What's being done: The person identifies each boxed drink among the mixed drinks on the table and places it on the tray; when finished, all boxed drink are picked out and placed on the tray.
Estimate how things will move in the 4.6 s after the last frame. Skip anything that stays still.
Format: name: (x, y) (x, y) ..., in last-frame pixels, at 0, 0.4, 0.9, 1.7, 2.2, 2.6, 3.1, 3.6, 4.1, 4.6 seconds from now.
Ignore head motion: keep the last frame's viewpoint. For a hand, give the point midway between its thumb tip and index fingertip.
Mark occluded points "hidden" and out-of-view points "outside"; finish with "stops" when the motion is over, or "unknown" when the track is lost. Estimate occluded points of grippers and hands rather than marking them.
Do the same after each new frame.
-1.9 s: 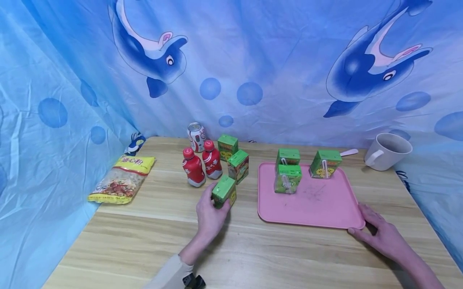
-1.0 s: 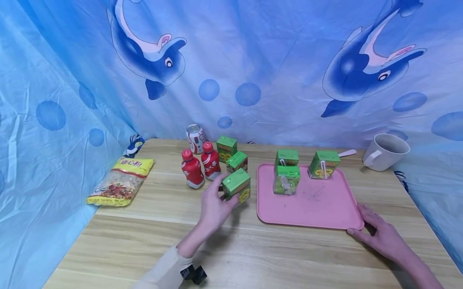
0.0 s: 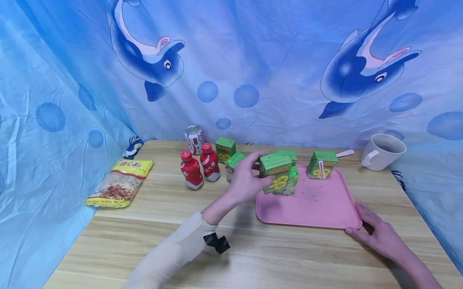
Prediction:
green chrysanthemum tea carton: (276, 172) (298, 167) (319, 168) (334, 174) (336, 179) (334, 181) (332, 181) (334, 180) (327, 183) (327, 183)
left hand: (269, 167) (292, 162) (313, 164) (327, 172) (329, 179) (327, 182) (325, 179) (329, 175) (288, 155) (211, 126)

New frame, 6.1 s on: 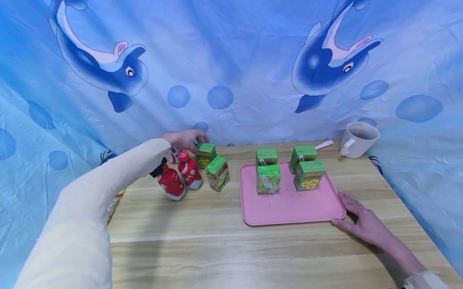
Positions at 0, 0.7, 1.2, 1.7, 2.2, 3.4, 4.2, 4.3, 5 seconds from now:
green chrysanthemum tea carton: (206, 154) (204, 152) (203, 137) (200, 124) (203, 124) (225, 163) (248, 182) (251, 185) (266, 194)
left hand: (198, 149) (196, 146) (193, 130) (187, 114) (188, 113) (214, 155) (240, 177) (243, 179) (259, 191)

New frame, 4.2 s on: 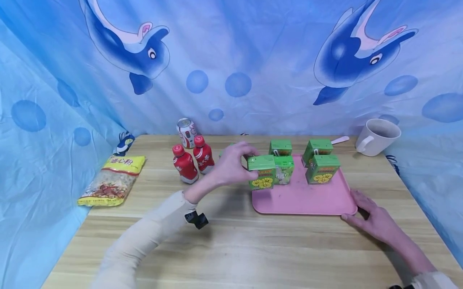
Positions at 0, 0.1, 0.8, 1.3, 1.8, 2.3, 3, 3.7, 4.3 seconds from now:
green chrysanthemum tea carton: (262, 172) (264, 175) (278, 185) (283, 188) stops
left hand: (255, 166) (258, 168) (272, 181) (277, 185) (278, 185) (262, 169) (222, 162) stops

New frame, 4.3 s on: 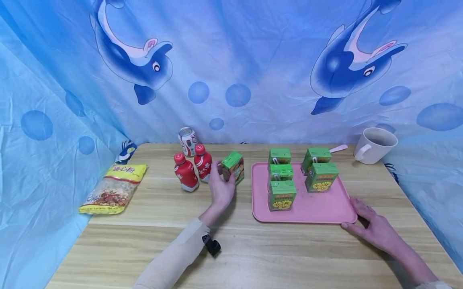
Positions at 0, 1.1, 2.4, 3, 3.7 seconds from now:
green drink carton with red-brown picture: (233, 168) (250, 159) (319, 173) (337, 190) (335, 197)
left hand: (224, 168) (239, 155) (305, 168) (325, 187) (323, 193)

